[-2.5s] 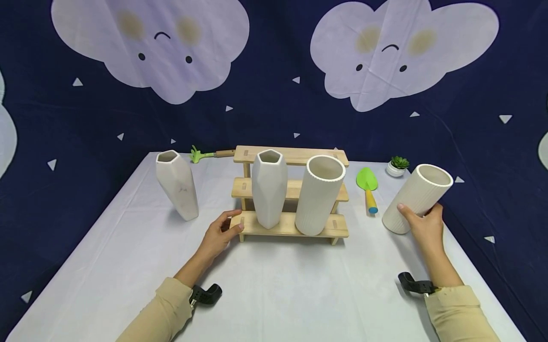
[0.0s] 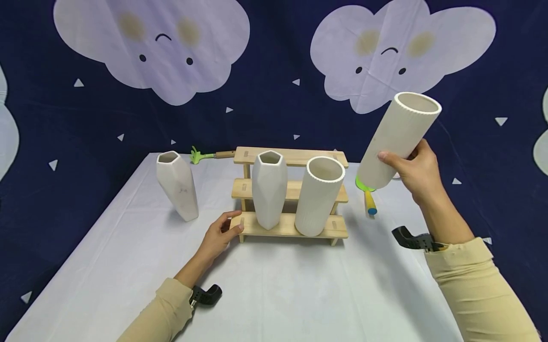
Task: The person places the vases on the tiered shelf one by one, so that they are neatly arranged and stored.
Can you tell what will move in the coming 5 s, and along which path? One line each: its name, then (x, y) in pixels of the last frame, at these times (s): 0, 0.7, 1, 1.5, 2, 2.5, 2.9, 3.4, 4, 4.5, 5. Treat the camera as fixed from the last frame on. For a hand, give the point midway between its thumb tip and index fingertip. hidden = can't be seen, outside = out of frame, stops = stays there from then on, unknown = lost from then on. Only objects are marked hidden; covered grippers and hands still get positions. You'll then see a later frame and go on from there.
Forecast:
white cylindrical vase: (397, 142) (366, 119) (351, 115) (334, 114) (326, 116) stops
right hand: (392, 143) (360, 122) (345, 117) (330, 116) (324, 118) (322, 121) (322, 121) (325, 120) (344, 128) (358, 161) (362, 199)

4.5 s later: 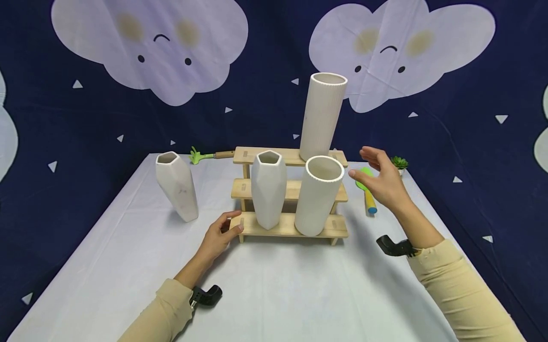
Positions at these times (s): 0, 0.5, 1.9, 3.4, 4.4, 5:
left hand: (242, 220) (243, 219) (242, 219) (242, 219) (220, 219) (188, 214)
right hand: (357, 160) (362, 198) (339, 220) stops

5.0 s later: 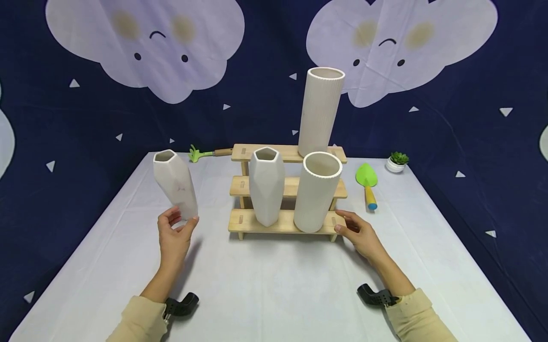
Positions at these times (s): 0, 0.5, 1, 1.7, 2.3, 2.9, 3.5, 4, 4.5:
white faceted marbled vase: (176, 184) (176, 184) (176, 185) (175, 184) (175, 184) (171, 157) (192, 117) (226, 101) (251, 100)
left hand: (187, 213) (175, 201) (175, 194) (179, 191) (179, 190) (176, 163) (199, 126) (231, 110) (254, 109)

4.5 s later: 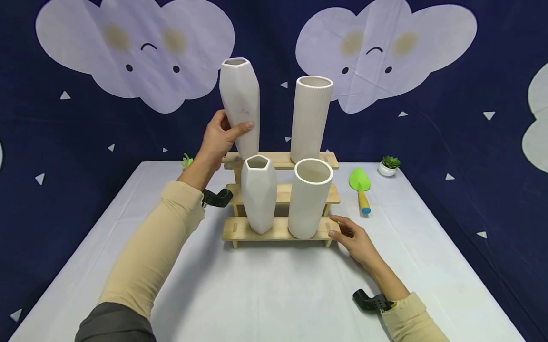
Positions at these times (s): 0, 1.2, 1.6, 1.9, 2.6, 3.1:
white faceted marbled vase: (241, 108) (257, 117) stops
left hand: (245, 116) (258, 126) (258, 126) (258, 126) (233, 122) (215, 141)

